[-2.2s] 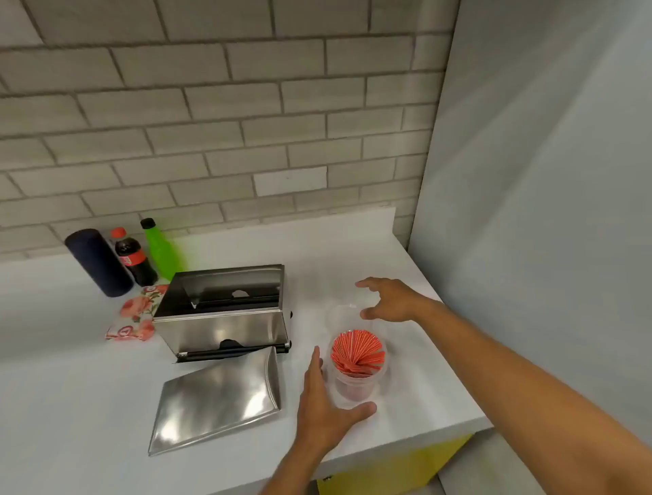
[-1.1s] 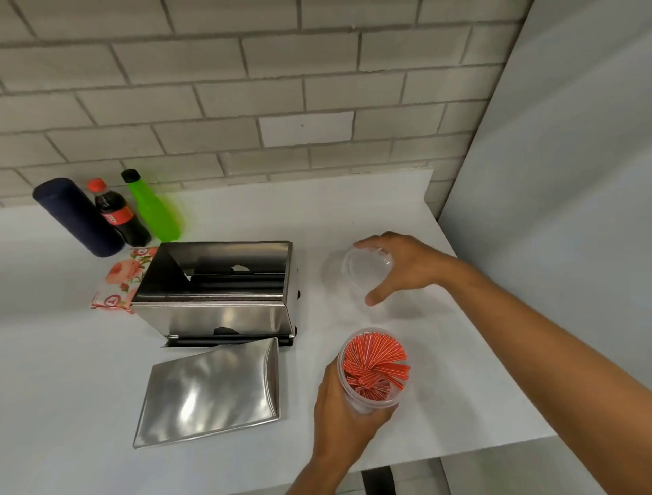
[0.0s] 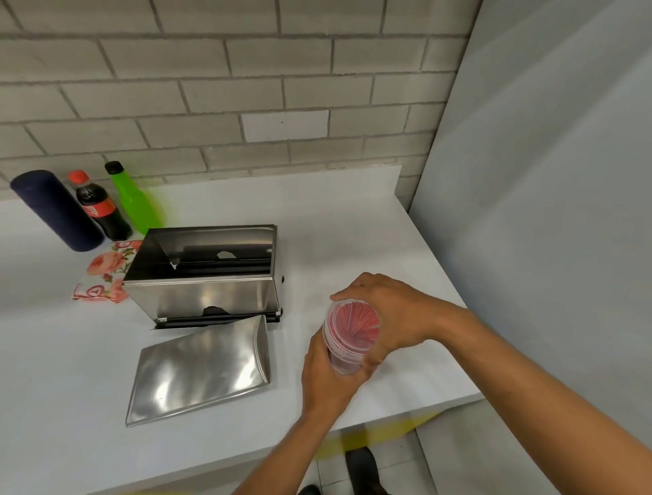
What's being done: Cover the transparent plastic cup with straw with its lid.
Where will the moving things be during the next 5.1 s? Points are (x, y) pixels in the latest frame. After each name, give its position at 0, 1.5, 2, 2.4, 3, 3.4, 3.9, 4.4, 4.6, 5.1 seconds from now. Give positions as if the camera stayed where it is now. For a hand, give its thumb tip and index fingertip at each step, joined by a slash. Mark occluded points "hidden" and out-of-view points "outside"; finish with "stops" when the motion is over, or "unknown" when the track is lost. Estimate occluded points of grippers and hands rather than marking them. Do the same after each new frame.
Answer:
right hand: (366, 367)/(331, 295) (387, 364)/(320, 301) (381, 364)/(324, 300) (383, 361)/(321, 307) (379, 363)/(320, 309) (376, 365)/(319, 310) (373, 368)/(322, 308) (370, 371)/(324, 308) (360, 370)/(329, 302) (378, 370)/(325, 307)

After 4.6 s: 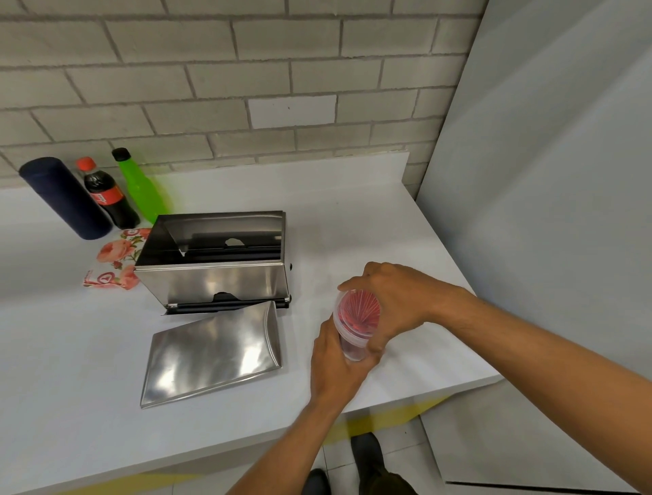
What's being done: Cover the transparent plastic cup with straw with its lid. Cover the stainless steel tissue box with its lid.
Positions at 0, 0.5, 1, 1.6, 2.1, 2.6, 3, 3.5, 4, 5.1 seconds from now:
curved stainless steel lid: (213, 353) (213, 353) (213, 353) (213, 353) (212, 359) (217, 351) (218, 352) (207, 348) (186, 281) (213, 237)
left hand: (387, 348)/(349, 316) (387, 349)/(347, 314) (389, 350)/(348, 315) (291, 418)/(270, 389) (148, 411)/(122, 399) (163, 370)/(145, 351) (156, 366)/(136, 350) (145, 373)/(137, 349) (139, 343)/(89, 258) (169, 273)/(132, 210)
right hand: (371, 353)/(339, 287) (389, 354)/(335, 292) (384, 356)/(338, 290) (290, 361)/(270, 306) (260, 364)/(265, 312) (258, 343)/(280, 312) (267, 358)/(272, 338) (262, 361)/(269, 334) (259, 296)/(265, 268) (259, 264)/(282, 234)

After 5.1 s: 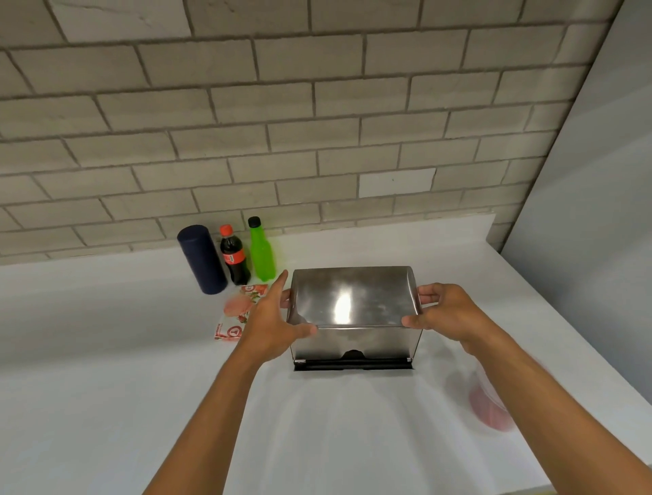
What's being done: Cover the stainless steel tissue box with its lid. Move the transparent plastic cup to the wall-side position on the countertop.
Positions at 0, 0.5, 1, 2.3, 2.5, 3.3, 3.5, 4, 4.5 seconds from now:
transparent plastic cup with red straws: (492, 402) (492, 402) (492, 402) (492, 402) (492, 402) (492, 402) (511, 390) (510, 369) (498, 326)
round clear plastic lid: (518, 374) (518, 374) (518, 374) (518, 374) (518, 374) (518, 374) (518, 377) (516, 357) (503, 313)
left hand: (318, 330)/(283, 272) (317, 326)/(287, 272) (315, 322)/(296, 277) (329, 344)/(296, 288) (337, 350)/(307, 296) (522, 443)/(477, 365) (529, 429)/(497, 373) (522, 396)/(494, 354) (502, 350)/(487, 311)
right hand: (403, 324)/(414, 295) (403, 321)/(410, 295) (404, 326)/(410, 298) (397, 350)/(412, 289) (417, 363)/(428, 300) (523, 438)/(548, 374) (518, 431)/(523, 387) (518, 401)/(510, 359) (497, 352)/(496, 322)

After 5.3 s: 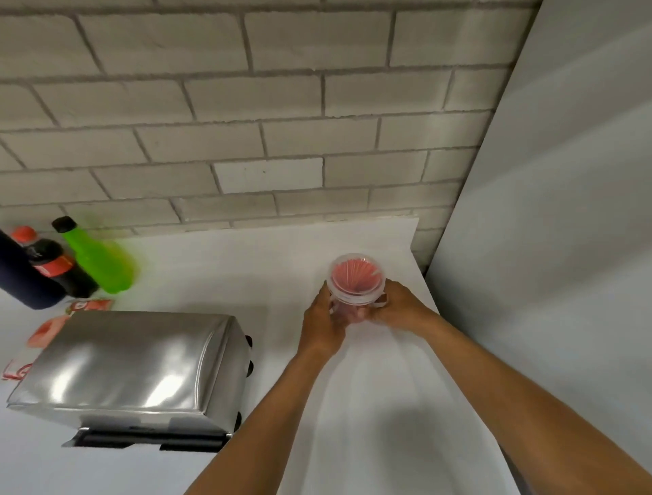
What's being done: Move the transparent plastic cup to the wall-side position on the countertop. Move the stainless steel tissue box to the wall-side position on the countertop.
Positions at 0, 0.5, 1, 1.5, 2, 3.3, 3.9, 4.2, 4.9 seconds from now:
transparent plastic cup with red straws: (356, 288) (350, 261) stops
round clear plastic lid: (357, 276) (351, 248) stops
stainless steel tissue box: (141, 403) (141, 403) (141, 403) (141, 403) (141, 403) (173, 373) (217, 309) (225, 293) (230, 278)
curved stainless steel lid: (124, 362) (124, 362) (124, 362) (124, 362) (124, 362) (154, 336) (204, 273) (214, 258) (219, 242)
left hand: (351, 312)/(340, 277) (349, 285)/(339, 251) (346, 288)/(321, 264) (340, 311)/(312, 276) (141, 342)/(123, 293) (124, 394)/(73, 322) (173, 328)/(139, 267) (181, 309)/(151, 250) (194, 291)/(163, 236)
right hand: (355, 317)/(355, 284) (350, 288)/(353, 259) (360, 285)/(369, 255) (352, 313)/(349, 285) (210, 401)/(239, 320) (218, 380)/(213, 317) (269, 321)/(259, 257) (277, 304)/(263, 242) (279, 286)/(270, 228)

